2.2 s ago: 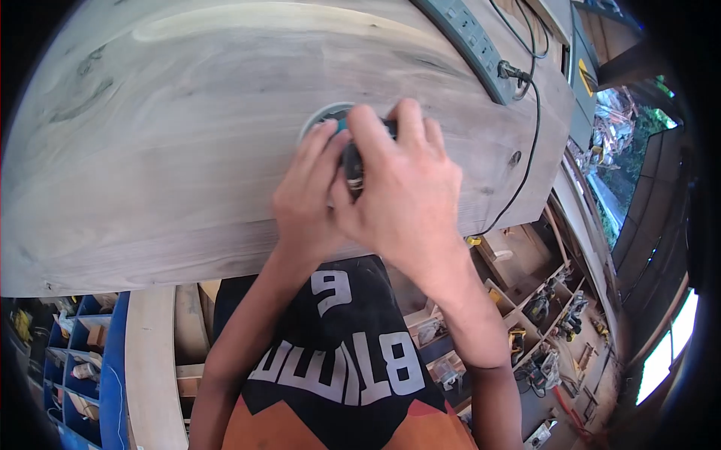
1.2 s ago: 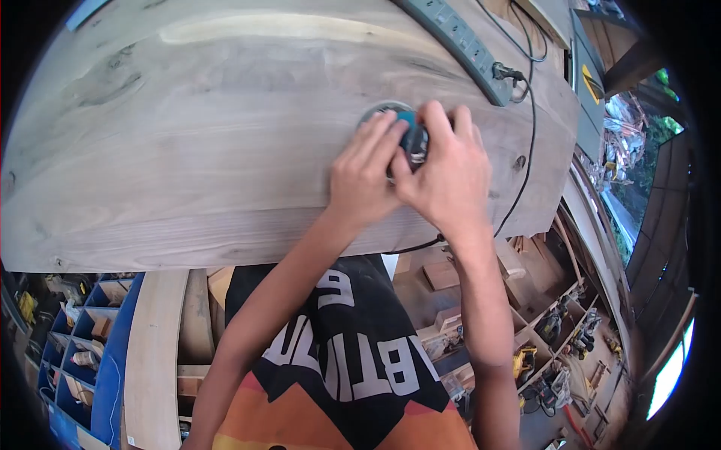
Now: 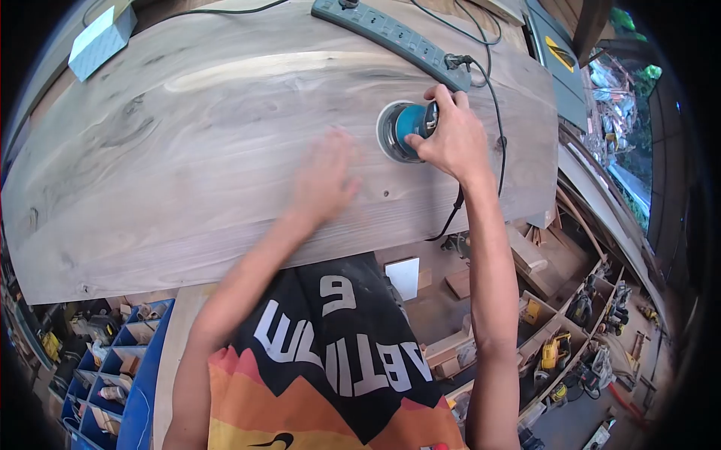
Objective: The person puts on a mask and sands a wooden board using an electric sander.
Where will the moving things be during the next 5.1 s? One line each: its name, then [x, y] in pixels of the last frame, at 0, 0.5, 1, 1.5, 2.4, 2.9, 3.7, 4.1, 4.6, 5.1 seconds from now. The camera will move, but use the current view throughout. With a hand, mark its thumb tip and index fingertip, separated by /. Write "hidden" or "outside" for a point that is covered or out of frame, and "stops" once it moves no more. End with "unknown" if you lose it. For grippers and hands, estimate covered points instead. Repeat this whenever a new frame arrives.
teal and black electric sander: [410, 129] [334, 123] [273, 103] [225, 109] [167, 142] [140, 155] [103, 182] [85, 197] [104, 192] [383, 187]
left hand: [359, 183]/[347, 138] [287, 171]/[274, 133] [251, 173]/[241, 143] [228, 172]/[220, 147] [179, 186]/[173, 158] [145, 190]/[142, 172] [116, 213]/[110, 202] [116, 217]/[111, 212] [110, 198]/[91, 192] [258, 179]/[201, 144]
right hand: [417, 132]/[431, 101] [344, 124]/[351, 80] [283, 105]/[283, 68] [235, 108]/[231, 80] [171, 129]/[166, 107] [140, 140]/[133, 120] [84, 166]/[80, 146] [63, 186]/[57, 171] [96, 186]/[81, 171] [385, 186]/[405, 153]

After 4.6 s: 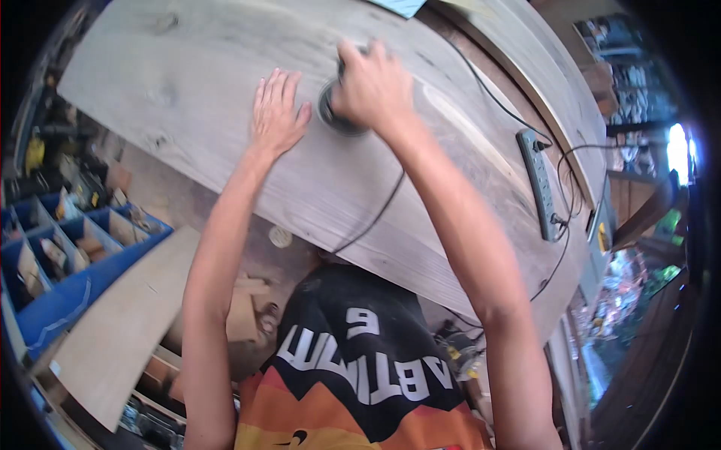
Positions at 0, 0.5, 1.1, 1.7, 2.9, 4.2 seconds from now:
teal and black electric sander: [344, 99] [503, 272] [528, 305] [533, 308] [439, 171] [359, 107]
left hand: [303, 103]/[290, 77] [431, 212]/[419, 154] [332, 121]/[297, 92] [481, 266]/[494, 238] [361, 150]/[373, 127] [307, 115]/[310, 93]
right hand: [343, 87]/[346, 58] [504, 272]/[524, 260] [534, 305]/[550, 300] [528, 311]/[548, 302] [439, 181]/[445, 158] [364, 108]/[369, 76]

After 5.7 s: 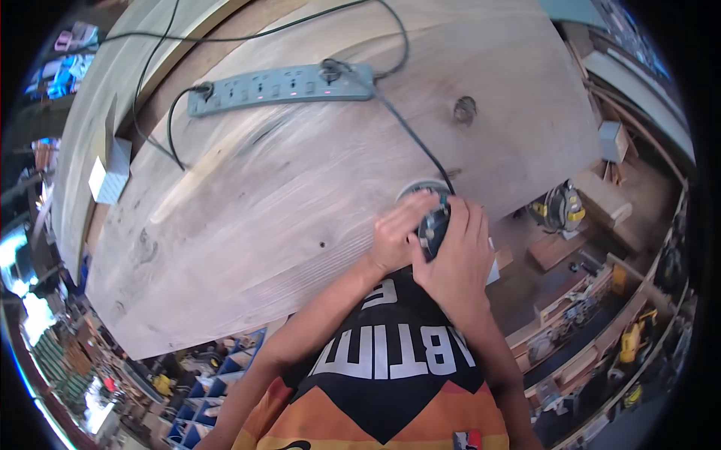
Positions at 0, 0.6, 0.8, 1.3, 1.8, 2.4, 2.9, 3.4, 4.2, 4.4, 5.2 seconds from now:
teal and black electric sander: [429, 216] [303, 183] [278, 170] [291, 241] [277, 281] [259, 276] [319, 248] [323, 259] [328, 255] [350, 230] [342, 243]
left hand: [427, 228]/[431, 199] [258, 229]/[255, 213] [260, 233]/[258, 220] [247, 249]/[242, 235] [228, 302]/[231, 299] [149, 407]/[146, 411] [133, 403]/[150, 424] [136, 408]/[151, 425] [162, 427]/[155, 435] [148, 427]/[147, 434] [209, 335]/[212, 306]
right hand: [419, 241]/[438, 193] [314, 185]/[304, 153] [285, 176]/[279, 142] [305, 253]/[292, 226] [287, 296]/[273, 274] [273, 290]/[257, 274] [329, 260]/[322, 233] [331, 263]/[327, 237] [339, 261]/[336, 233] [357, 238]/[363, 207] [350, 254]/[359, 221]

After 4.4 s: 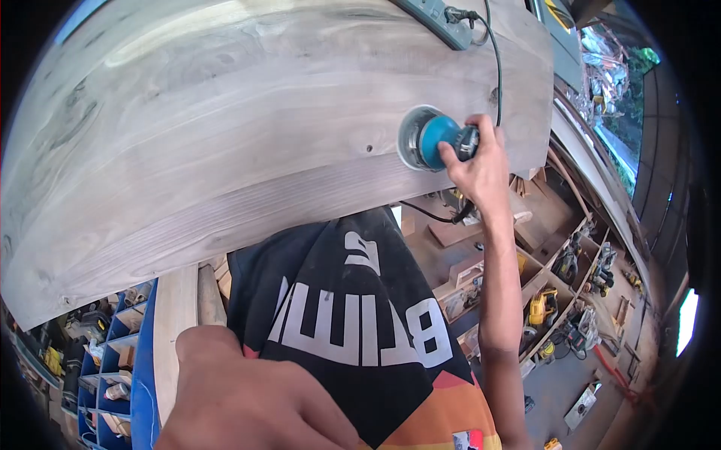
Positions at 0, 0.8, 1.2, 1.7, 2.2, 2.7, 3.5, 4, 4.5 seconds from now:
teal and black electric sander: [438, 141] [431, 149] [406, 152] [480, 142] [503, 134] [445, 151] [508, 108] [506, 124] [502, 141]
grey power strip: [434, 17] [434, 17] [434, 17] [434, 17] [434, 17] [434, 17] [434, 17] [450, 17] outside
left hand: outside [418, 209]/[435, 153] [404, 174]/[380, 127] [477, 156]/[486, 120] [489, 145]/[505, 114] [418, 171]/[423, 131] [355, 131]/[367, 114] [416, 34]/[451, 5] [464, 3]/outside
right hand: [446, 149]/[468, 125] [434, 162]/[462, 135] [449, 174]/[441, 146] [479, 178]/[481, 161] [492, 192]/[507, 171] [438, 174]/[462, 133] [512, 108]/[531, 98] [511, 122]/[529, 112] [492, 150]/[512, 131]

